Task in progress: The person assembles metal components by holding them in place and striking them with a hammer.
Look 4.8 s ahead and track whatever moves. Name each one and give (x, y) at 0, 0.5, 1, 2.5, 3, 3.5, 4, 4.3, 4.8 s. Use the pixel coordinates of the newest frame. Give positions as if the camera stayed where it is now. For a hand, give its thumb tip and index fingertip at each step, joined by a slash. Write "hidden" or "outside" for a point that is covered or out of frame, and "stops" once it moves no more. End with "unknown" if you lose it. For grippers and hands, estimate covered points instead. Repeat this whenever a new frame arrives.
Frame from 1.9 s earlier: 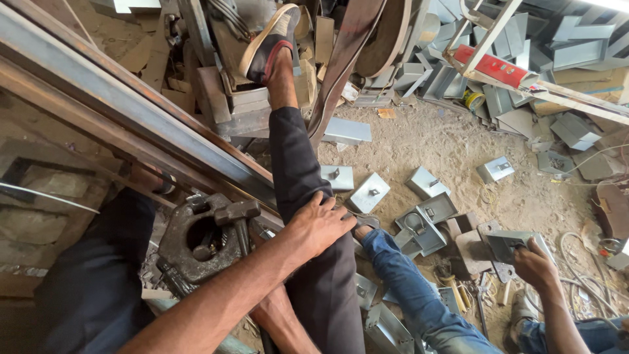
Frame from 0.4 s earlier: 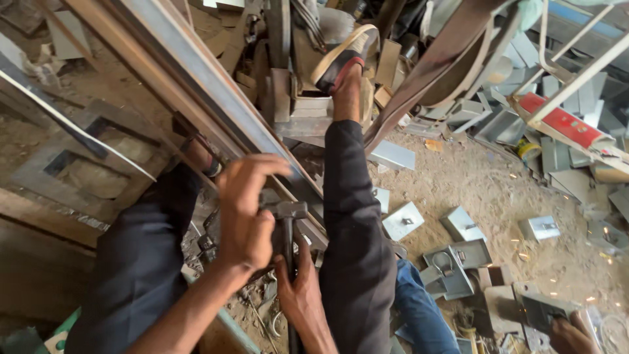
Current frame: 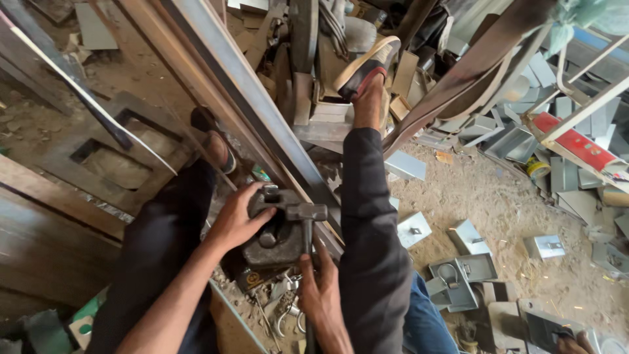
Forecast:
steel hammer with dark handle: (307, 236) (276, 198) (274, 199) (307, 229) (310, 247) (311, 243) (314, 244) (325, 269) (325, 269)
small metal plate with hole: (272, 198) (271, 199) (270, 200) (262, 201) (258, 222) (258, 222) (252, 194) (276, 201) (303, 239)
left hand: (274, 209)/(267, 184) (272, 218)/(267, 190) (268, 219)/(265, 191) (268, 215)/(270, 189) (258, 195)/(260, 189) (248, 195)/(254, 191) (243, 200)/(245, 197) (267, 218)/(270, 194) (282, 248)/(292, 235)
right hand: (303, 254)/(313, 232) (291, 221)/(290, 180) (292, 214)/(285, 176) (300, 246)/(311, 224) (289, 264)/(306, 253) (293, 257)/(306, 245) (290, 253)/(311, 237) (298, 249)/(317, 241) (290, 256)/(310, 230)

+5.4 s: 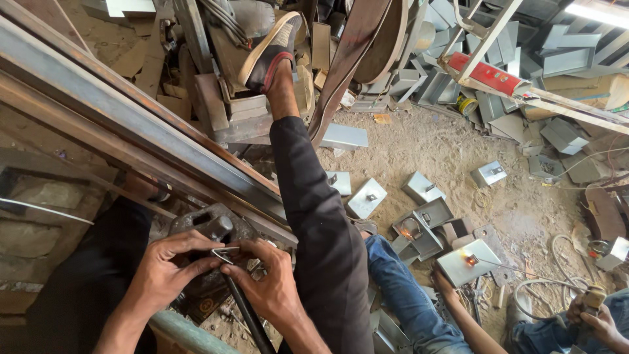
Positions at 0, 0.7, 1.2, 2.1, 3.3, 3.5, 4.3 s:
small metal plate with hole: (225, 250) (223, 246) (221, 248) (214, 248) stops
left hand: (216, 266)/(222, 248) (219, 259)/(223, 244) (218, 264)/(222, 243) (214, 262)/(214, 240) (216, 259)/(214, 237) stops
right hand: (222, 270)/(234, 245) (230, 255)/(231, 253) (227, 254)/(229, 242) (219, 263)/(225, 245) (226, 258)/(231, 257) (225, 258)/(229, 257) (223, 261)/(229, 262)

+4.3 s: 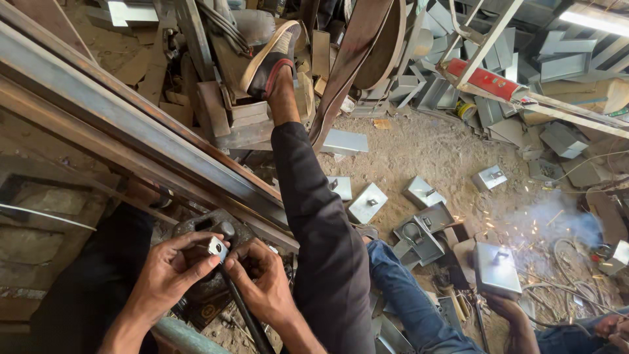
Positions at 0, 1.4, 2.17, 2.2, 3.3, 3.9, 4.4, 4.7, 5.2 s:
small metal plate with hole: (218, 249) (216, 252) (215, 255) (215, 257) (217, 250) (180, 233) (216, 246) (222, 251) (223, 250)
left hand: (215, 261)/(221, 240) (217, 266)/(216, 243) (214, 268)/(215, 245) (214, 269)/(215, 246) (215, 261)/(216, 237) (176, 241)/(181, 223) (214, 255)/(219, 236) (220, 260)/(225, 249) (218, 261)/(222, 253)
right hand: (226, 263)/(232, 264) (231, 263)/(236, 262) (233, 263)/(239, 262) (233, 263)/(239, 261) (239, 257)/(244, 261) (264, 237)/(256, 246) (228, 263)/(235, 244) (236, 258)/(239, 247) (239, 254)/(241, 249)

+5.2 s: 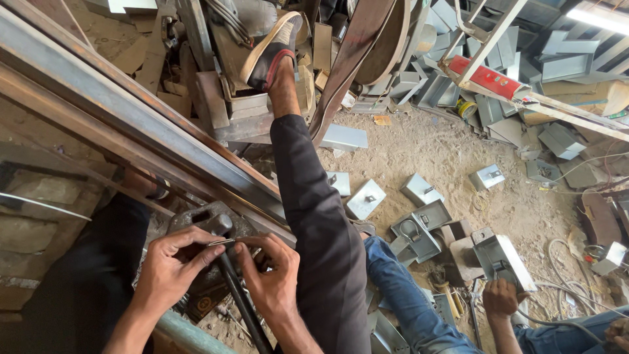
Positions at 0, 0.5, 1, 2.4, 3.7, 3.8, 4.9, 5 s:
small metal plate with hole: (222, 242) (224, 243) (225, 244) (221, 242) (235, 244) (235, 246) (253, 227) (253, 227)
second small metal plate with hole: hidden hidden hidden hidden (234, 252) (233, 253) (181, 246) (159, 241)
left hand: (217, 253)/(221, 245) (220, 256)/(224, 249) (221, 255)/(224, 245) (219, 248)/(221, 236) (224, 250)/(226, 245) (224, 251)/(225, 246) (172, 227)/(174, 220) (146, 220)/(152, 213)
right hand: (238, 247)/(240, 241) (243, 245)/(247, 244) (244, 244)/(247, 241) (239, 250)/(243, 247) (245, 246)/(251, 243) (245, 247)/(251, 243) (256, 236)/(259, 234) (258, 235)/(260, 233)

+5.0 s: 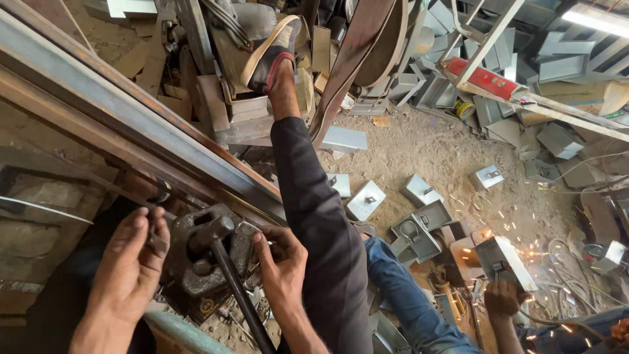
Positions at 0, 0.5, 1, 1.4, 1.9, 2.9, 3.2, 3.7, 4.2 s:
steel hammer with dark handle: (226, 265) (226, 265) (226, 265) (226, 265) (226, 265) (213, 275) (264, 245) (287, 243) (241, 237)
small metal plate with hole: (251, 228) (242, 233) (240, 234) (233, 239) (226, 243) (169, 225) (206, 225) (246, 224) (233, 234)
second small metal plate with hole: (157, 243) (159, 257) (160, 258) (167, 265) hidden hidden hidden hidden hidden
left hand: (144, 222)/(149, 215) (145, 259)/(164, 216) (111, 227)/(170, 221) (176, 235)/(192, 208) (220, 252)/(222, 242) (175, 225)/(167, 220) (217, 229)/(213, 225) (243, 235)/(242, 226) (182, 229)/(166, 224)
right hand: (256, 235)/(258, 233) (251, 237)/(253, 232) (249, 236)/(251, 231) (242, 244)/(246, 238) (235, 250)/(240, 245) (223, 289)/(232, 251) (269, 276)/(279, 239) (280, 273)/(295, 235) (263, 271)/(261, 222)

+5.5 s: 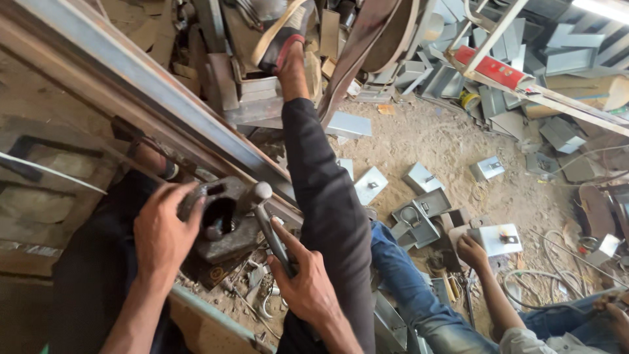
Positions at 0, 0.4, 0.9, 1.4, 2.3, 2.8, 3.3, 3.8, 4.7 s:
steel hammer with dark handle: (268, 228) (304, 220) (284, 225) (238, 237) (230, 266) (230, 266) (230, 266) (230, 266) (230, 248)
small metal plate with hole: hidden (256, 214) (215, 201) (197, 187) (336, 201) (383, 288) (457, 319) hidden hidden
left hand: (206, 200)/(197, 187) (260, 222)/(241, 209) (196, 198)/(195, 201) (188, 193)/(190, 190) (207, 218)/(200, 191) (288, 182)/(287, 147) (408, 80)/(411, 46) (233, 199)/(226, 175) (204, 204)/(200, 199)
right hand: (273, 260)/(276, 215) (298, 247)/(316, 215) (286, 255)/(298, 216) (235, 258)/(260, 230) (332, 217)/(333, 216) (375, 291)/(372, 293) (454, 318)/(446, 316) (419, 279)/(411, 274) (220, 225)/(245, 188)

